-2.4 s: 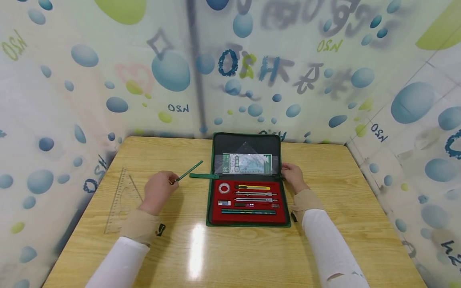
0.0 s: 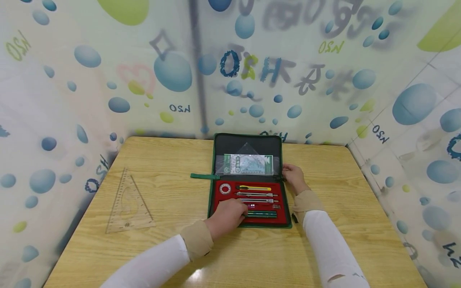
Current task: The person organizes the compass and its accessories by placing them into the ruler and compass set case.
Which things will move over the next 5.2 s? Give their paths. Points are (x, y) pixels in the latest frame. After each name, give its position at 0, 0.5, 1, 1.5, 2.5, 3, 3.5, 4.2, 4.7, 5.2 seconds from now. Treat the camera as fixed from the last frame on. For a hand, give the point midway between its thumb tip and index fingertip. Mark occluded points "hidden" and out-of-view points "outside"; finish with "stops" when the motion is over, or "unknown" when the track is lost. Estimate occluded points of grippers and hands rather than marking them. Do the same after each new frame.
clear plastic triangle ruler: (128, 208) (128, 208) (128, 208) (128, 208) (128, 208) (131, 202) (132, 202) (130, 205) (140, 203) (134, 184)
left hand: (241, 217) (242, 217) (241, 217) (241, 217) (135, 194) (131, 206) (129, 206) (121, 198) (122, 197) (129, 183)

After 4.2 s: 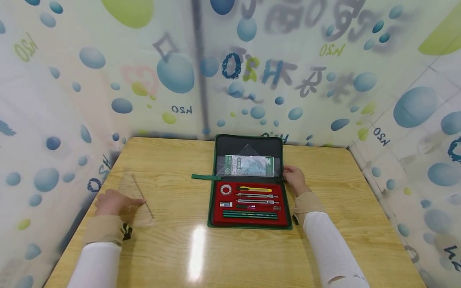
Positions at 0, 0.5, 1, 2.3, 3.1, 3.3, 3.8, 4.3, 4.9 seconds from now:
clear plastic triangle ruler: (133, 204) (142, 202) (137, 183) (194, 156) (222, 142) (232, 142) (252, 144) (258, 146) (260, 146)
left hand: (123, 198) (123, 196) (130, 183) (186, 168) (211, 150) (219, 150) (236, 151) (240, 149) (243, 151)

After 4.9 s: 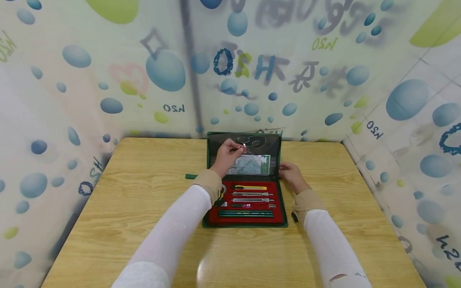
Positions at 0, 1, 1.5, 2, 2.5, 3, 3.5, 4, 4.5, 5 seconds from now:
left hand: (238, 149) (221, 141) (214, 142) (217, 149) (217, 152) (216, 154) (217, 153) (218, 154) (218, 154) (215, 151)

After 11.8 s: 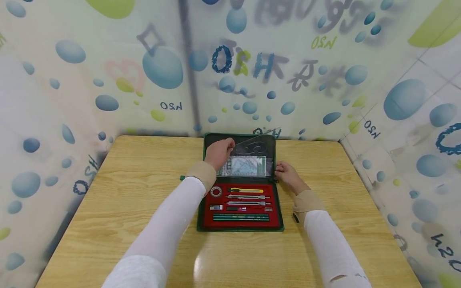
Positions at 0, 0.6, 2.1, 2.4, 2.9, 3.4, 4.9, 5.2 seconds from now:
clear plastic triangle ruler: (251, 150) (252, 150) (254, 154) (255, 158) (253, 160) (252, 161) hidden hidden
green zippered compass set case: (240, 183) (240, 183) (240, 183) (240, 183) (240, 183) (240, 183) (239, 197) (239, 198)
left hand: (230, 148) (228, 154) (247, 152) (246, 154) (237, 151) (193, 152) (197, 190) (207, 197)
right hand: (271, 169) (271, 170) (271, 169) (271, 168) (271, 169) (271, 169) (278, 179) (275, 180)

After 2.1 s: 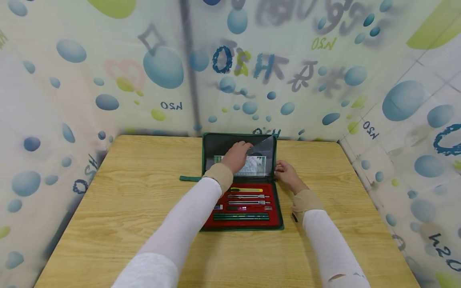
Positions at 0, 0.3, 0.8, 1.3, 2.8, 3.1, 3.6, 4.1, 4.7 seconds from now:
green zippered compass set case: (240, 183) (240, 183) (240, 183) (240, 183) (239, 197) (239, 198) (239, 198) (239, 187) (239, 179)
left hand: (247, 152) (246, 154) (237, 151) (193, 151) (198, 190) (207, 197) (209, 200) (211, 188) (211, 180)
right hand: (271, 169) (271, 168) (271, 169) (270, 169) (278, 179) (275, 180) (272, 179) (271, 170) (270, 163)

